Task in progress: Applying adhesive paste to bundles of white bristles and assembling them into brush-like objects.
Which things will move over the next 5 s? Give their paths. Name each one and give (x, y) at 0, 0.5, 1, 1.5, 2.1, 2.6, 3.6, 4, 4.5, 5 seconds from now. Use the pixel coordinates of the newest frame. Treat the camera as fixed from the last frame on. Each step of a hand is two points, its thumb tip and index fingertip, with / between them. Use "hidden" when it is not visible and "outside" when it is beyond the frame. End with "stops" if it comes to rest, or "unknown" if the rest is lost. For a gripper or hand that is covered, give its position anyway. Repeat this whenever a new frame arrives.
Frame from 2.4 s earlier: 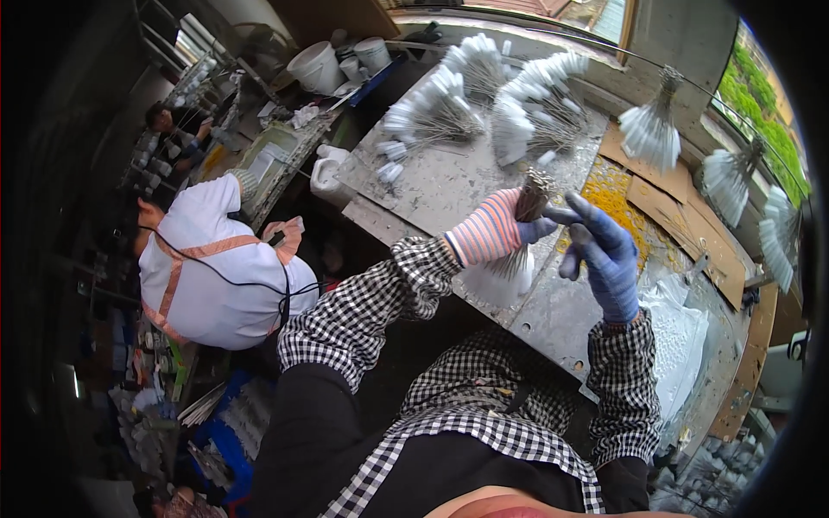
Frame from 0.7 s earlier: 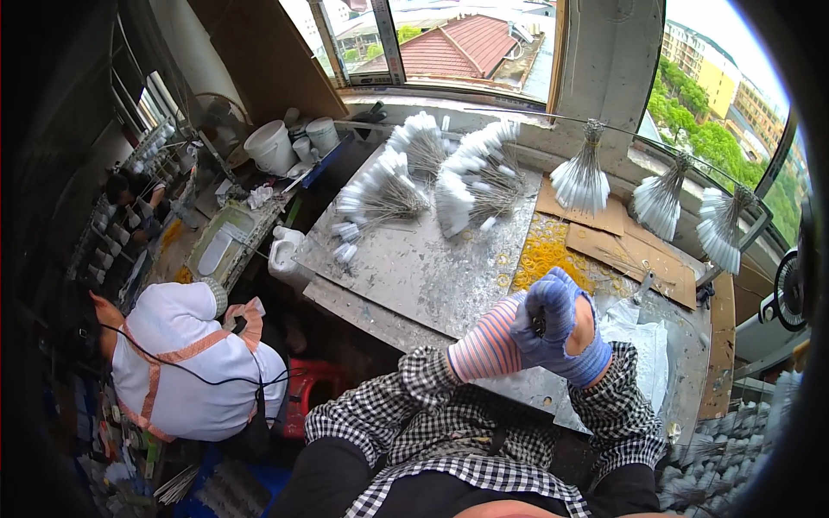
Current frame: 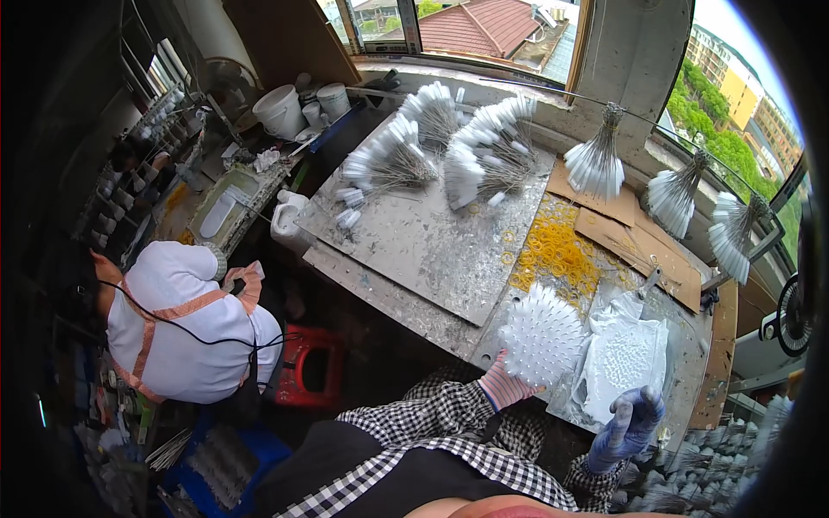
banded bundle of white-bristled wire brushes: (540, 337) (466, 329) (360, 321) (386, 329) (379, 329) (371, 330) (364, 330) (358, 330) (360, 330) (366, 336)
left hand: (534, 353)/(549, 340) (487, 342)/(494, 312) (328, 307)/(353, 293) (360, 311)/(375, 307) (334, 322)/(376, 291) (325, 328)/(368, 297) (315, 325)/(366, 295) (314, 323)/(339, 311) (327, 324)/(339, 309) (343, 328)/(347, 311)
right hand: (628, 408)/(654, 387) (558, 362)/(566, 349) (502, 350)/(506, 340) (508, 351)/(511, 343) stops

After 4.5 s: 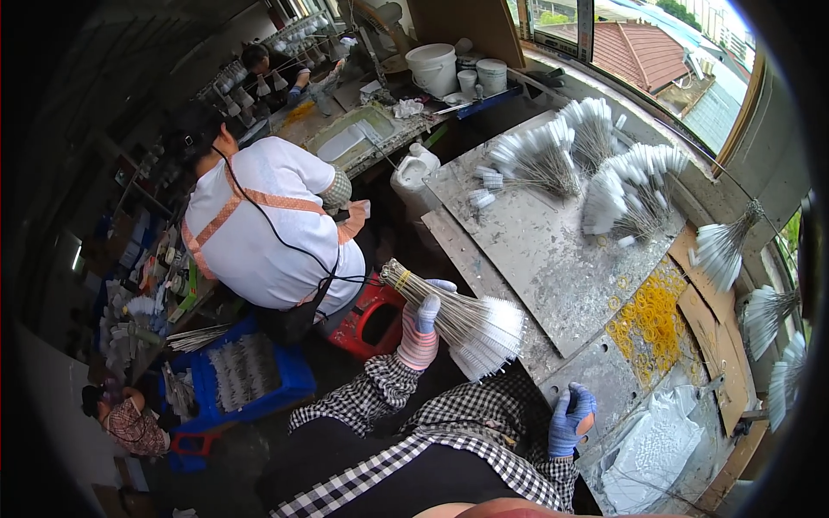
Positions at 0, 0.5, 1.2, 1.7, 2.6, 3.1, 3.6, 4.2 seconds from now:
banded bundle of white-bristled wire brushes: (460, 316) (465, 324) (471, 325) (464, 319) (459, 317) (546, 324) (607, 340) (615, 351)
left hand: (433, 297)/(447, 286) (448, 308)/(456, 292) (459, 313)/(462, 294) (432, 295)/(451, 289) (427, 296)/(466, 286) (555, 294)/(561, 280) (632, 328)/(641, 308) (639, 332)/(652, 319)
right hand: (570, 392)/(574, 388) (570, 392)/(573, 389) (569, 392)/(573, 388) (569, 392)/(573, 387) (567, 392)/(572, 387) (604, 396)/(611, 385) (599, 389)/(610, 381) (616, 390)/(620, 382)

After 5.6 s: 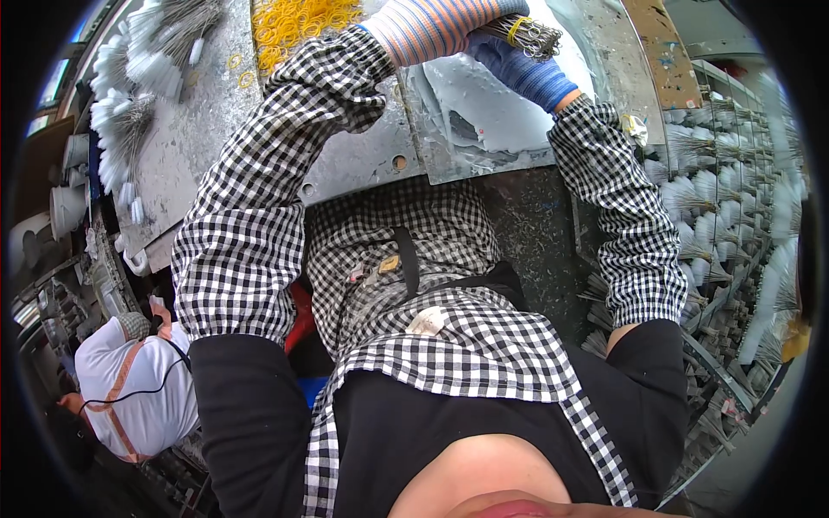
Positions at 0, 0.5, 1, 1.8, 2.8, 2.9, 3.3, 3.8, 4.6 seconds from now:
banded bundle of white-bristled wire brushes: (486, 23) (477, 24) (414, 21) (416, 23) (366, 14) (319, 39) (327, 114) (320, 131) (217, 153)
left hand: (492, 34)/(511, 11) (489, 28)/(500, 15) outside outside outside (255, 24)/outside (315, 153)/(341, 126) (313, 168)/(349, 141) (185, 167)/(196, 104)
right hand: (470, 48)/(462, 32) (465, 50)/(458, 37) (472, 19)/(478, 6) (460, 40)/(469, 28) (472, 51)/(482, 28) (537, 61)/(551, 38) (499, 161)/(505, 155) (472, 171)/(477, 165) (435, 207)/(439, 196)

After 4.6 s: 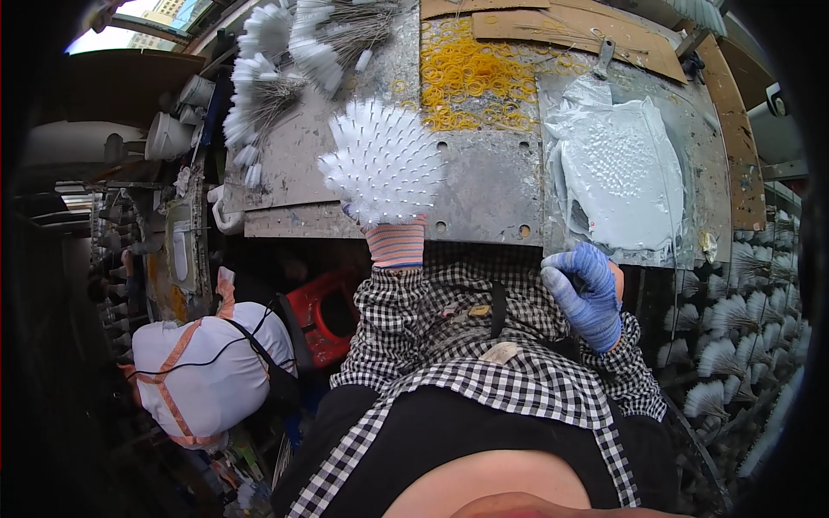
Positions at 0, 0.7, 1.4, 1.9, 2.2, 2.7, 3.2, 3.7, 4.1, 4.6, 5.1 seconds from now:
banded bundle of white-bristled wire brushes: (382, 163) (393, 180) (432, 151) (573, 105) (586, 114) (585, 120) (479, 131) (494, 198) (492, 180) (535, 118) (597, 109)
left hand: (349, 162)/(376, 113) (350, 176)/(372, 155) (425, 148)/(412, 97) (595, 130)/(598, 89) (610, 148)/(634, 127) (608, 151)/(630, 130) (411, 162)/(451, 138) (463, 208)/(503, 189) (465, 137)/(487, 130) (566, 101)/(563, 93) (637, 100)/(625, 60)
right hand: (547, 272)/(552, 264) (546, 259)/(549, 246) (500, 184)/(497, 170) (574, 148)/(575, 131) (585, 150)/(588, 136) (585, 154)/(587, 139) (639, 230)/(643, 210) (628, 233)/(629, 214) (633, 242)/(637, 216) (557, 191)/(572, 179) (599, 156)/(613, 140)

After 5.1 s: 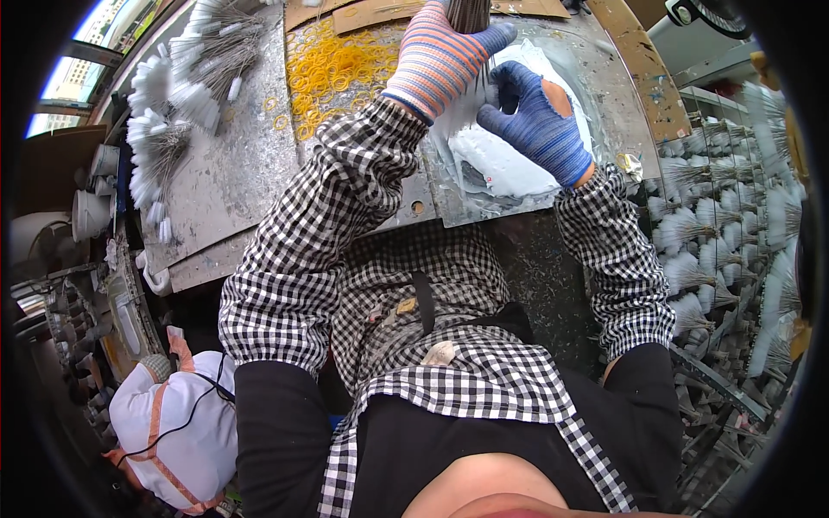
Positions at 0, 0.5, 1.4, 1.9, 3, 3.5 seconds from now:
banded bundle of white-bristled wire brushes: (466, 62) (508, 78) (469, 74) (454, 74) (450, 57) (350, 138)
left hand: (508, 38)/(487, 3) (523, 89)/(544, 70) (511, 53)/(515, 23) (497, 1)/outside (485, 63)/(465, 27) (349, 174)/(365, 155)
right hand: (481, 110)/(495, 89) (498, 108)/(485, 93) (492, 95)/(504, 86) (474, 83)/(487, 70) (477, 110)/(484, 93) (579, 363)/(620, 231)

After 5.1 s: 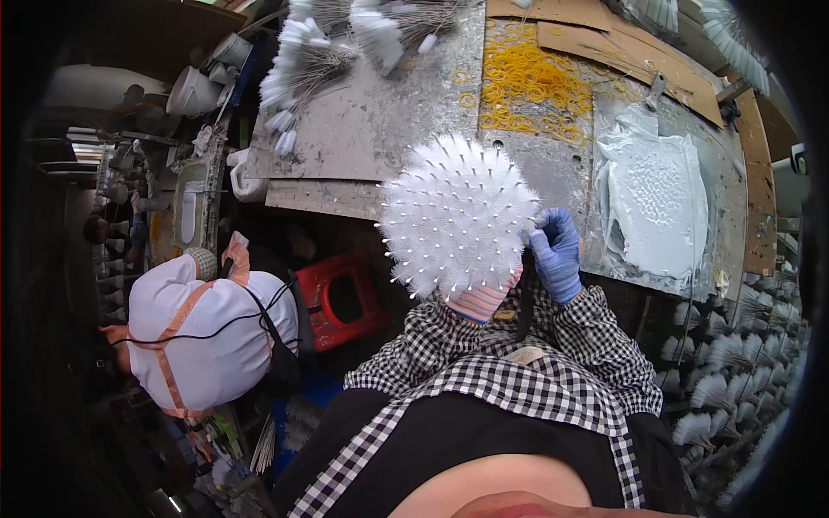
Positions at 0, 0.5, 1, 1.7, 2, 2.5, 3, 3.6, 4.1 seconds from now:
banded bundle of white-bristled wire brushes: (457, 218) (482, 171) (537, 168) (499, 229) (493, 228) (491, 234) (482, 217) (408, 132) (367, 39)
left hand: (478, 232)/(486, 214) (438, 192)/(452, 172) (477, 264)/(485, 260) (519, 276)/(518, 236) (507, 269)/(501, 230) (515, 276)/(513, 240) (511, 262)/(504, 221) (473, 143)/(482, 77) outside
right hand: (533, 231)/(539, 228) (553, 283)/(553, 274) (491, 211)/(487, 184) (480, 272)/(482, 239) (480, 276)/(477, 242) (487, 282)/(488, 245) (483, 281)/(487, 244) (482, 158)/(490, 131) outside

